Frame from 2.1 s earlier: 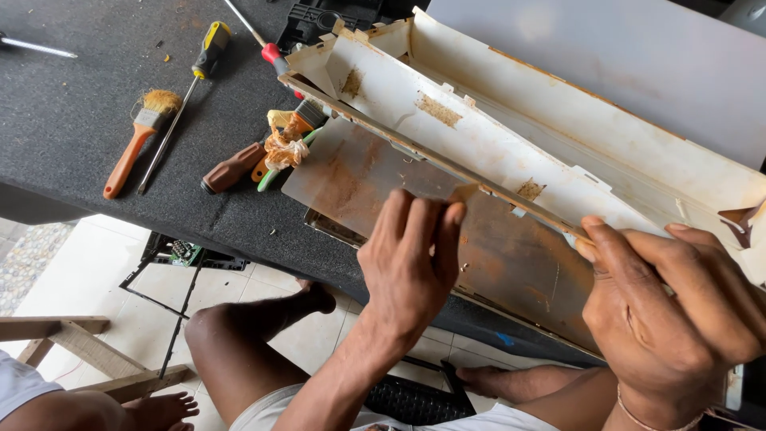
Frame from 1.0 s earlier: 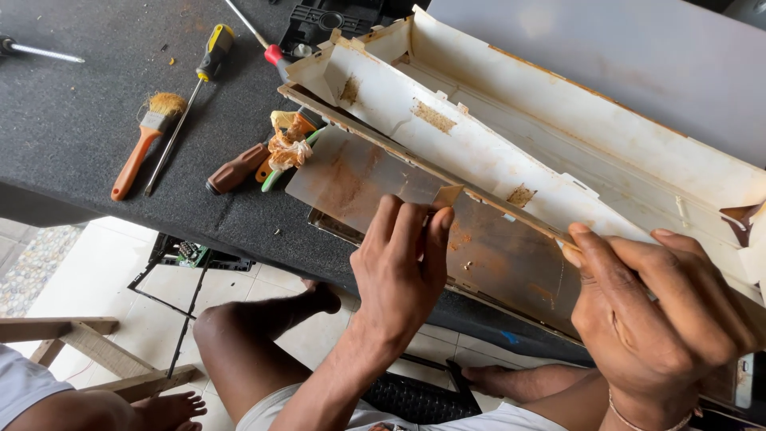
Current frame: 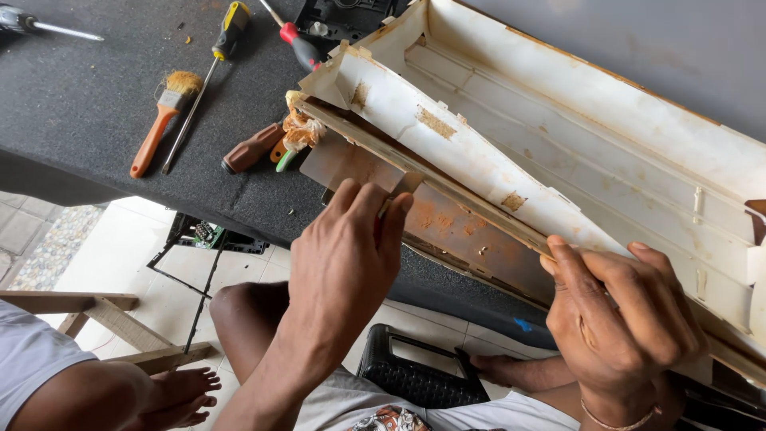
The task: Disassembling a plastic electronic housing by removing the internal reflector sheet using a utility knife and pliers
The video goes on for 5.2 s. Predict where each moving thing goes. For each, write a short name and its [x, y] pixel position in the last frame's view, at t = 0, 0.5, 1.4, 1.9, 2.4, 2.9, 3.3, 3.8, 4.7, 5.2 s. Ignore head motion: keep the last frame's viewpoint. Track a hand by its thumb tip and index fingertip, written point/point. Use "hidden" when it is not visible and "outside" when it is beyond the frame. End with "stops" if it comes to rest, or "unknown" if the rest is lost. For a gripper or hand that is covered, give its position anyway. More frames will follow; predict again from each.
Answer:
red utility knife: [405, 187] [439, 210] [446, 202] [476, 208] [474, 192] [475, 175] [483, 178] [487, 175] [482, 168] [527, 200]
plastic housing with white reflector sheet: [545, 168] [546, 168] [545, 150] [543, 147] [550, 141] [554, 133] [558, 130] [561, 128] [558, 129] [553, 127]
left hand: [408, 204]/[385, 219] [437, 221]/[412, 239] [445, 211]/[431, 224] [472, 217]/[459, 231] [476, 205]/[465, 220] [478, 195]/[464, 218] [488, 195]/[476, 217] [491, 193]/[482, 209] [489, 190]/[475, 213] [515, 204]/[497, 220]
right hand: [564, 238]/[548, 244] [565, 238]/[546, 247] [583, 221]/[555, 221] [589, 210]/[553, 210] [607, 205]/[565, 204] [618, 198]/[572, 199] [625, 187]/[579, 191] [633, 182]/[585, 187] [584, 191]/[580, 196] [589, 188]/[581, 195]

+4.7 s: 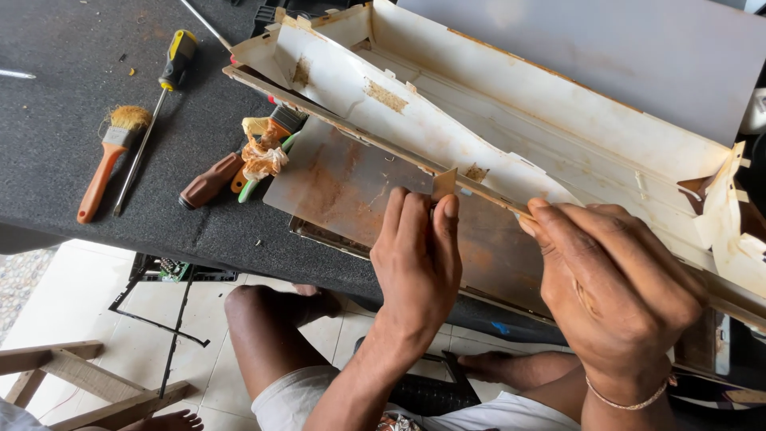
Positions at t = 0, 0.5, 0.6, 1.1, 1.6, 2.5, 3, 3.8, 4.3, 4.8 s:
red utility knife: [443, 186] [489, 213] [470, 202] [464, 198] [433, 195] [421, 249] [425, 248] [427, 234] [433, 236] [414, 241]
plastic housing with white reflector sheet: [509, 147] [504, 145] [506, 147] [507, 151] [507, 154] [494, 183] [496, 182] [493, 178] [490, 175] [493, 183]
left hand: [452, 207]/[441, 230] [478, 218]/[463, 234] [480, 219]/[463, 234] [467, 217]/[456, 230] [434, 213]/[421, 237] [421, 259]/[401, 278] [425, 261]/[405, 276] [436, 253]/[424, 266] [428, 247]/[414, 266] [415, 256]/[394, 272]
right hand: [539, 205]/[536, 209] [543, 201]/[536, 208] [540, 203]/[536, 209] [534, 209]/[531, 213] [520, 219]/[519, 222] [488, 257]/[489, 257] [488, 258]/[489, 258] [498, 245]/[498, 249] [497, 244]/[497, 246] [488, 255]/[487, 257]

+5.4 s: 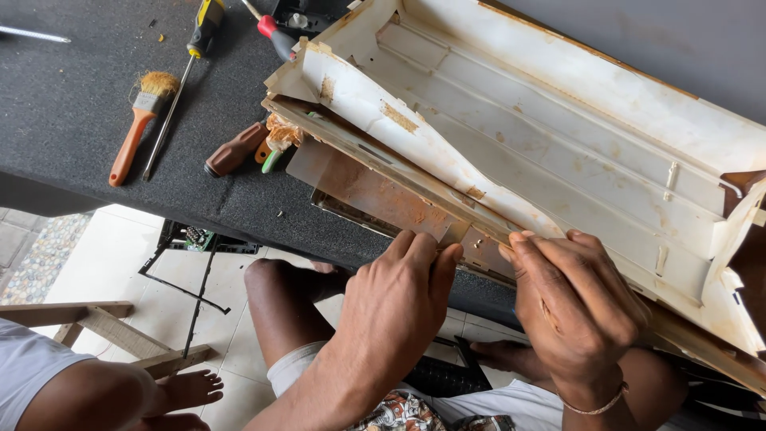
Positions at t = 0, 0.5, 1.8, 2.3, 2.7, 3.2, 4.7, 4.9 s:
red utility knife: [454, 235] [446, 216] [479, 222] [471, 210] [459, 215] [407, 204] [407, 189] [405, 188]
plastic housing with white reflector sheet: [527, 157] [525, 155] [528, 150] [525, 147] [523, 154] [519, 160] [507, 149] [505, 147]
left hand: [453, 247]/[428, 262] [454, 238]/[431, 253] [479, 235]/[460, 249] [484, 228]/[463, 243] [469, 236]/[450, 251] [417, 222]/[401, 243] [400, 196]/[371, 208] [395, 196]/[369, 208]
right hand: [511, 241]/[513, 238] [511, 238]/[517, 241] [524, 227]/[529, 230] [533, 220]/[537, 222] [517, 229]/[523, 231] [505, 233]/[511, 242] [521, 215]/[520, 231] [522, 213]/[521, 230]

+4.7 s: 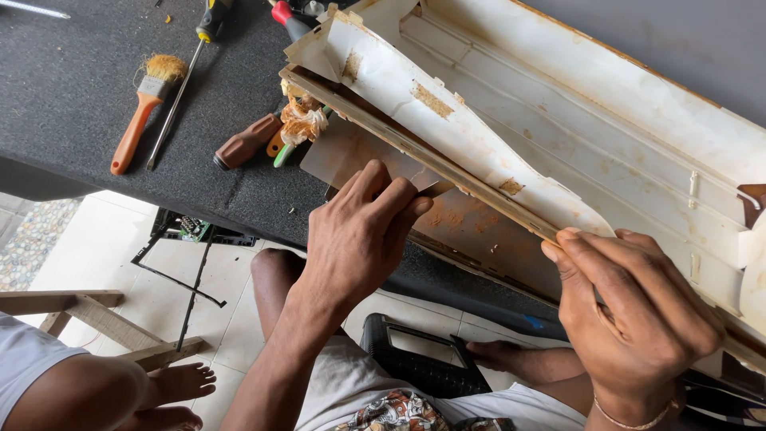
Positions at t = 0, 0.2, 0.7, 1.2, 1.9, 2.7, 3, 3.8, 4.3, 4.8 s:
red utility knife: [433, 190] [433, 190] [447, 189] [450, 197] [457, 187] [460, 172] [465, 171] [497, 195] [502, 201] [512, 209]
plastic housing with white reflector sheet: [548, 156] [546, 153] [541, 153] [545, 152] [541, 147] [543, 135] stops
left hand: [426, 198]/[395, 209] [422, 198]/[394, 209] [440, 194]/[409, 204] [449, 206]/[413, 221] [463, 200]/[448, 224] [467, 186]/[459, 211] [472, 184]/[466, 208] [493, 204]/[483, 230] [502, 211]/[487, 233] [513, 219]/[492, 238]
right hand: [559, 224]/[558, 241] [559, 223]/[558, 241] [560, 219]/[559, 237] [559, 220]/[561, 237] [569, 204]/[561, 221] [575, 192]/[568, 210] [581, 189]/[567, 209] [583, 197]/[567, 212] [573, 201]/[562, 215] [572, 202]/[565, 212]

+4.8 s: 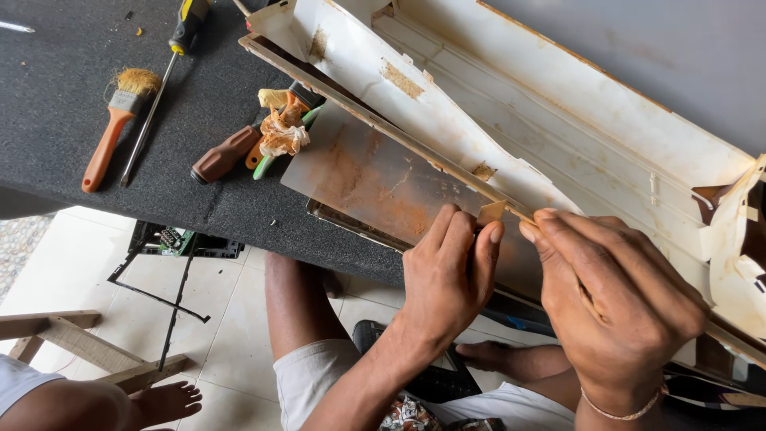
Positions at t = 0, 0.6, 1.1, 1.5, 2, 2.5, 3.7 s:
red utility knife: [490, 214] [491, 210] [485, 230] [408, 297] [397, 335] [428, 321] [456, 284]
plastic housing with white reflector sheet: [515, 144] [518, 145] [520, 147] [509, 166] [503, 182] [504, 177] [520, 160]
left hand: [490, 225]/[472, 244] [489, 221]/[463, 236] [484, 244]/[465, 255] [393, 246]/[401, 283] [378, 287]/[408, 296] [445, 321]/[437, 295] [474, 282]/[459, 248]
right hand: [544, 207]/[538, 217] [541, 212]/[538, 220] [538, 220]/[537, 225] [494, 253]/[500, 252] [492, 284]/[487, 287] [612, 354]/[658, 345] [738, 348]/[764, 350]

